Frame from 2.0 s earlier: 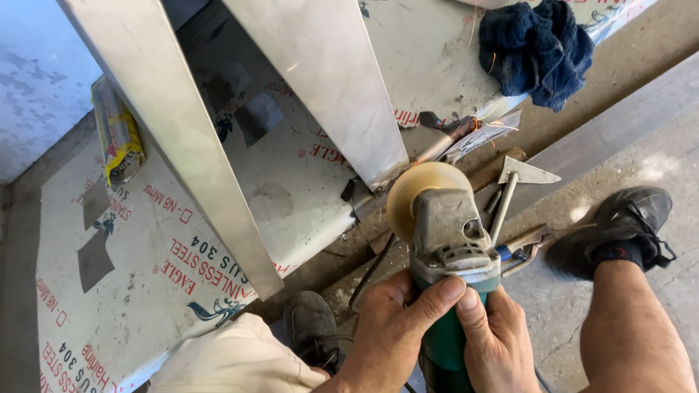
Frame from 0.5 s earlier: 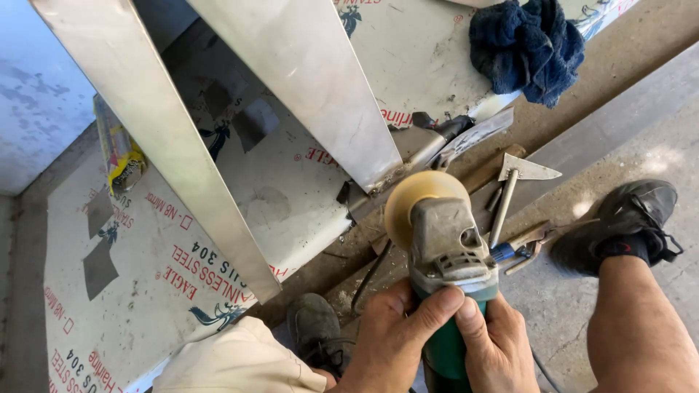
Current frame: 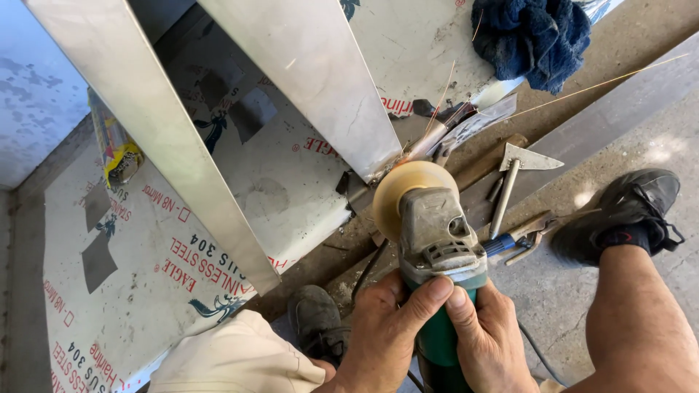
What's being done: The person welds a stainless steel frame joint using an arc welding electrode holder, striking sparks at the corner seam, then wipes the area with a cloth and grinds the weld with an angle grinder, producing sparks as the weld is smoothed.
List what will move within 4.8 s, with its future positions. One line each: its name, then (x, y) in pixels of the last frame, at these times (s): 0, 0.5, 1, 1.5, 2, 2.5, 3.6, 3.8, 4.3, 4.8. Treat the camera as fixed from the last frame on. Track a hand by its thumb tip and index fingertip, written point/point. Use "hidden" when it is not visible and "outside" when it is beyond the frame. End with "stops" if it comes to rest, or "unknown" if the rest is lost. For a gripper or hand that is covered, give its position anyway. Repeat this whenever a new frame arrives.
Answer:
green angle grinder: (440, 262) (439, 260) (435, 265) (433, 279) (435, 276) (434, 275) (441, 276) stops
left hand: (440, 281)/(451, 271) (439, 281)/(450, 269) (440, 289)/(448, 273) (445, 306)/(443, 282) (447, 306)/(444, 283) (448, 305)/(444, 282) (447, 307)/(444, 280) (449, 308)/(446, 278) (457, 308)/(444, 275) (456, 307)/(445, 276)
right hand: (452, 290)/(442, 276) (449, 286)/(438, 273) (447, 295)/(435, 279) stops

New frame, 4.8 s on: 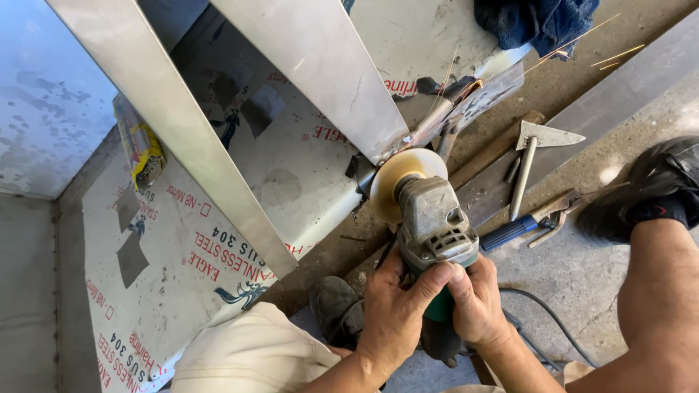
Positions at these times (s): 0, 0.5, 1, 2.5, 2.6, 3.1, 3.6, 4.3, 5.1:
green angle grinder: (437, 246) (436, 247) (498, 216) (441, 247) (441, 246) (438, 247) (435, 253) (431, 248) (424, 253)
left hand: (446, 267)/(440, 245) (446, 269)/(442, 246) (475, 310)/(434, 249) (421, 270)/(433, 246) (420, 270)/(432, 245) (424, 271)/(429, 246) (415, 278)/(425, 249) (412, 279)/(425, 248) (407, 270)/(425, 253)
right hand: (453, 269)/(433, 254) (453, 270)/(434, 256) (504, 259)/(467, 239) (435, 265)/(424, 245) (435, 264)/(423, 245) (434, 265)/(424, 244) (429, 272)/(421, 249) stops

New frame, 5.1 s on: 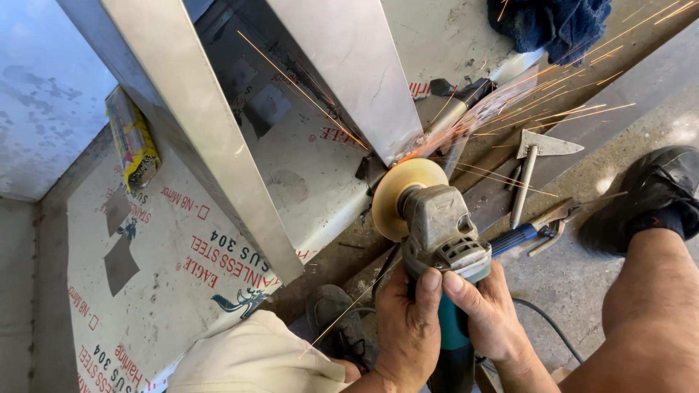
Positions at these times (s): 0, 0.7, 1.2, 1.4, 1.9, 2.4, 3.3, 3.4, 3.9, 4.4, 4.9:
left hand: (432, 274)/(444, 257) (436, 272)/(443, 253) (435, 274)/(444, 251) (435, 272)/(445, 250) (419, 264)/(445, 249) (418, 263)/(441, 246) (428, 261)/(444, 246) (425, 263)/(444, 246) (423, 262)/(443, 246) (424, 260)/(441, 243) (418, 255)/(450, 253)
right hand: (451, 280)/(435, 256) (454, 281)/(436, 256) (452, 280)/(434, 257) (453, 282)/(437, 257) (438, 274)/(436, 254) (439, 276)/(435, 254) (445, 273)/(438, 255) (440, 272)/(437, 254) (439, 272)/(434, 252) (441, 274)/(436, 250) (453, 273)/(447, 247)

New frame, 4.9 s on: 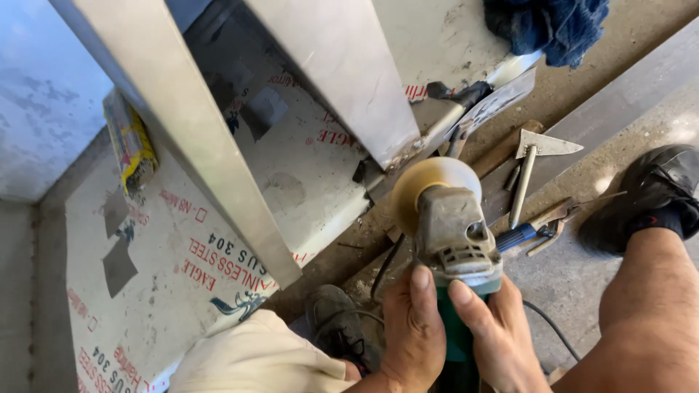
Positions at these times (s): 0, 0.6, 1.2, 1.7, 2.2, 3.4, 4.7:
left hand: (422, 270)/(453, 266) (427, 268)/(452, 260) (426, 272)/(449, 261) (427, 272)/(447, 259) (432, 270)/(449, 262) (447, 268)/(456, 258) (436, 265)/(456, 264)
right hand: (456, 287)/(449, 260) (459, 284)/(444, 268) (458, 289)/(443, 269) (457, 288)/(443, 267) (459, 288)/(445, 271) (470, 286)/(448, 271) (461, 286)/(449, 265)

